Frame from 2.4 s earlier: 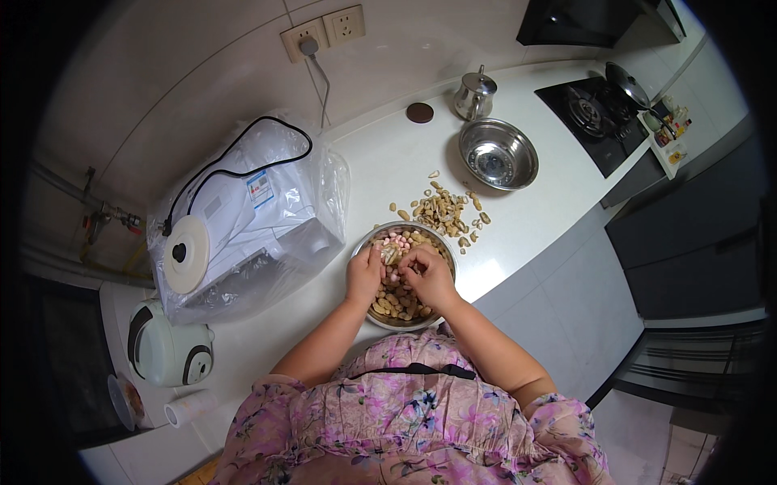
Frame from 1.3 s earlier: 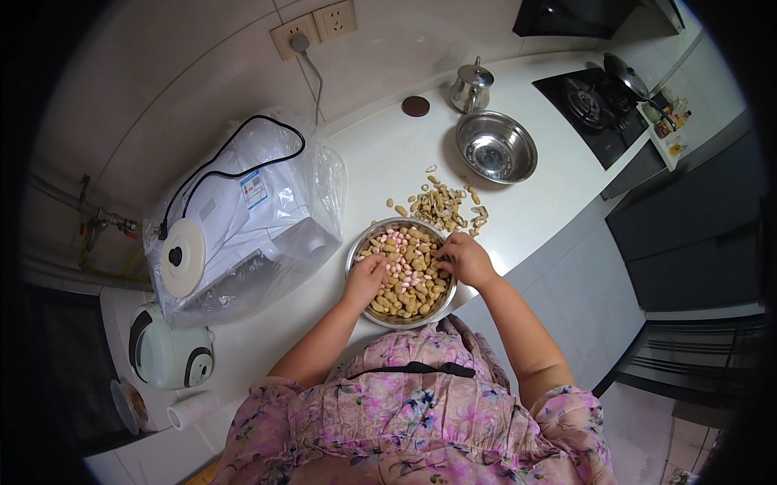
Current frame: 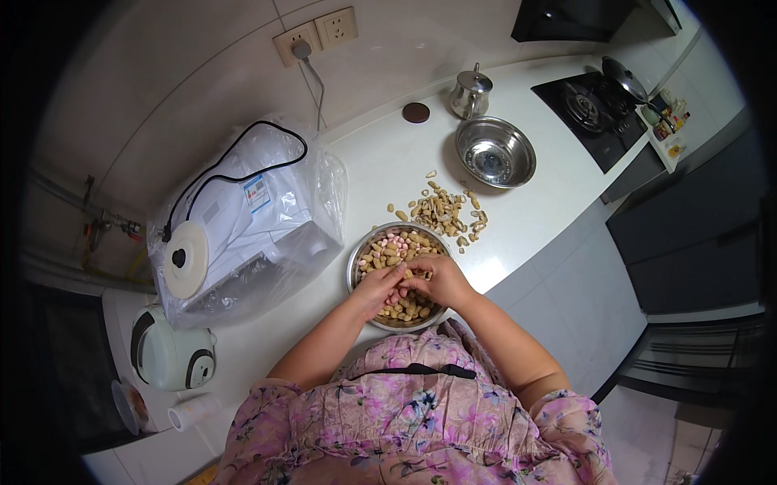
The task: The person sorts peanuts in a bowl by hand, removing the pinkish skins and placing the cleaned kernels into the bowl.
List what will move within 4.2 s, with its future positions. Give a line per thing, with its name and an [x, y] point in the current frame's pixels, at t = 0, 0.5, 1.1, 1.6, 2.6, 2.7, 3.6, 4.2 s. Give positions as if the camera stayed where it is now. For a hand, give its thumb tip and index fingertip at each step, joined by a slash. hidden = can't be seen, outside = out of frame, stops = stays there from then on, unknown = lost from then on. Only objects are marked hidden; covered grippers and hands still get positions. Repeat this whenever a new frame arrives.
peanut pod: [408, 274] [407, 276] [403, 272] [398, 267] [402, 265] [404, 264] [385, 270] [395, 282]
left hand: [401, 263]/[407, 281] [402, 263]/[409, 282] [397, 260]/[410, 283] [387, 258]/[405, 274] [398, 265]/[401, 258] [398, 263]/[401, 257] [380, 257]/[389, 258] [382, 252]/[396, 247]
right hand: [407, 282]/[408, 268] [408, 280]/[413, 273] [403, 278]/[405, 269] [405, 259]/[400, 257] [409, 268]/[410, 265] [412, 265]/[412, 262] [416, 271]/[416, 256] [403, 283]/[404, 272]

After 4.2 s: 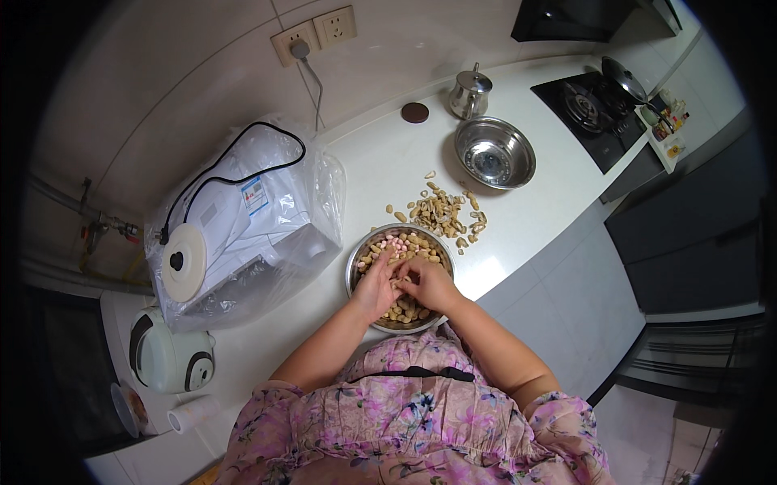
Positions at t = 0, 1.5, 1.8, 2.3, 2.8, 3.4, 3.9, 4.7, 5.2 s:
peanut pod: hidden [400, 261] [404, 265] [408, 271] [407, 275] [409, 276] [409, 268] [411, 270] [404, 270]
left hand: [382, 253]/[396, 249] [394, 261]/[398, 253] [396, 262]/[399, 251] [391, 259]/[403, 258] [402, 270]/[408, 260] [399, 269]/[411, 264] [397, 268]/[407, 261] [406, 278]/[411, 264] [398, 271]/[401, 258]
right hand: [403, 285]/[404, 274] [406, 265]/[399, 261] [401, 272]/[401, 263] [407, 274]/[413, 269] [406, 283]/[410, 270] [408, 281]/[415, 276] [416, 261]/[409, 266] [413, 268]/[415, 278] [411, 273]/[414, 266]

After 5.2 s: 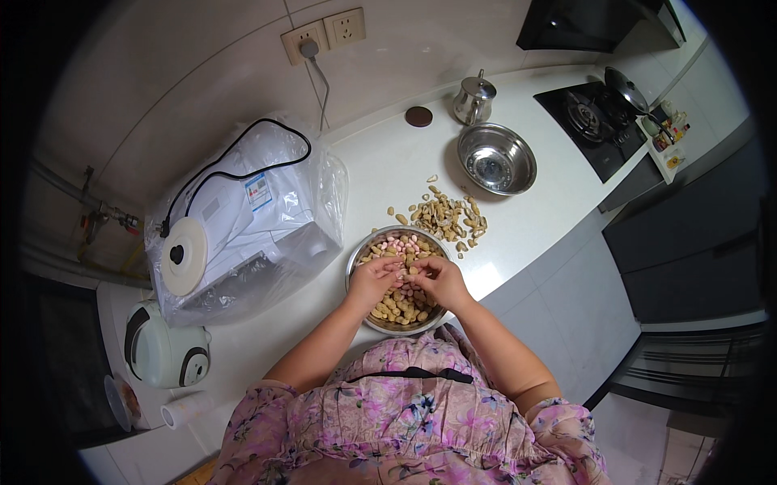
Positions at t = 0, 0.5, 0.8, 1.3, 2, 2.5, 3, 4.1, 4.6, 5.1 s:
peanut pod: [404, 272] [403, 273] [409, 280] [477, 234] hidden hidden hidden hidden hidden hidden
peanut pod: hidden hidden hidden hidden [421, 258] [408, 270] [410, 278] [414, 281] [415, 285] [409, 276]
left hand: [398, 272]/[402, 260] [395, 276]/[402, 267] [401, 281]/[406, 272] [389, 271]/[395, 263] [393, 271]/[399, 264] [398, 262]/[408, 268] [403, 269]/[411, 281] [413, 285]/[417, 274] [411, 293]/[414, 273] [405, 279]/[408, 267]
right hand: [411, 275]/[413, 268] [420, 267]/[422, 263] [410, 278]/[412, 272] [475, 232]/[477, 226] [428, 263]/[431, 255] [411, 277]/[416, 264] [410, 285]/[412, 274] [414, 287]/[417, 278] [414, 291]/[422, 284] [413, 285]/[415, 273]

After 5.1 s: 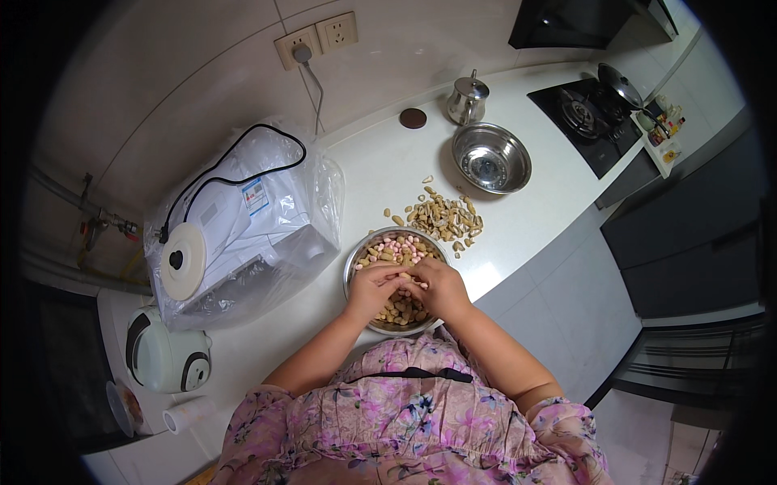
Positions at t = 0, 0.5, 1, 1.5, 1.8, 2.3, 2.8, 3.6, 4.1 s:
peanut pod: [406, 276] [405, 276] [403, 289] [400, 288] [398, 283] [390, 276] [396, 275] [401, 270] [403, 277]
left hand: [402, 279]/[404, 267] [399, 277]/[402, 266] [401, 287]/[396, 285] [393, 276]/[400, 285] [384, 264]/[396, 279] [381, 259]/[391, 276] [389, 264]/[394, 277] [390, 267]/[398, 273] [399, 278]/[398, 270]
right hand: [410, 286]/[412, 273] [409, 284]/[412, 271] [408, 297]/[414, 289] [403, 297]/[405, 286] [400, 292]/[402, 276] [394, 281]/[398, 268] [396, 279]/[401, 269] [407, 269]/[407, 267] [410, 268]/[406, 268]

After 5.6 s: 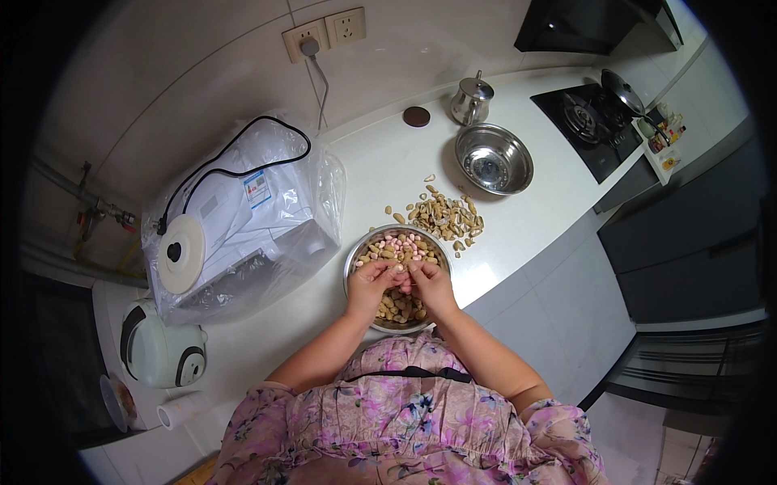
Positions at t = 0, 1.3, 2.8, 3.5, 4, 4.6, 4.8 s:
peanut pod: [404, 267] [392, 275] [449, 237] hidden hidden hidden hidden
left hand: [393, 269]/[395, 262] [387, 261]/[394, 271] [368, 264]/[380, 267] [394, 271]/[403, 275] [399, 269]/[408, 278] [392, 264]/[405, 276] [394, 263]/[407, 277]
right hand: [413, 265]/[404, 268] [401, 279]/[401, 270] [451, 238]/[451, 232] [425, 267]/[424, 258] [414, 274]/[412, 261] [419, 270]/[422, 262] [419, 272]/[423, 264]

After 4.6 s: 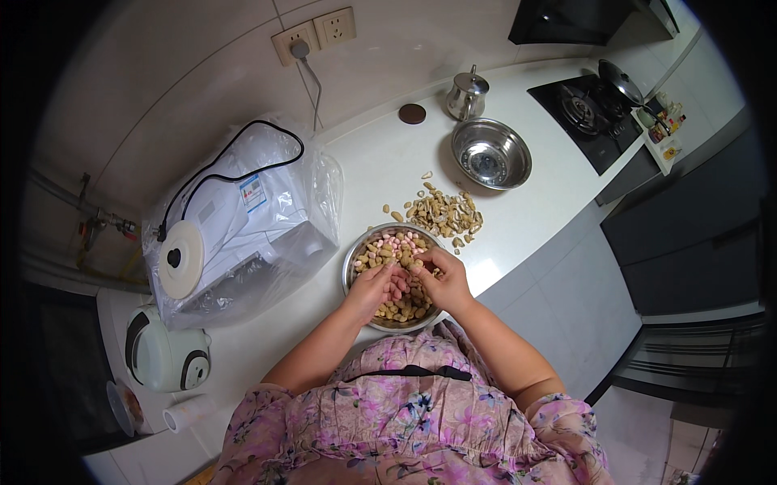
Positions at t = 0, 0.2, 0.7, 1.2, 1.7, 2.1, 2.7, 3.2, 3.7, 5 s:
peanut pod: [414, 267] [414, 267] [404, 274] [401, 273] [401, 275] [399, 274] [398, 271] [397, 270] [390, 265] [401, 270]
right hand: [416, 269]/[419, 260] [416, 270]/[420, 262] [407, 279]/[408, 265] [404, 281]/[411, 273] [400, 281]/[408, 275] [400, 276]/[405, 273] [407, 271]/[408, 265] [406, 275]/[408, 267] [411, 271]/[409, 264] [409, 277]/[406, 268]

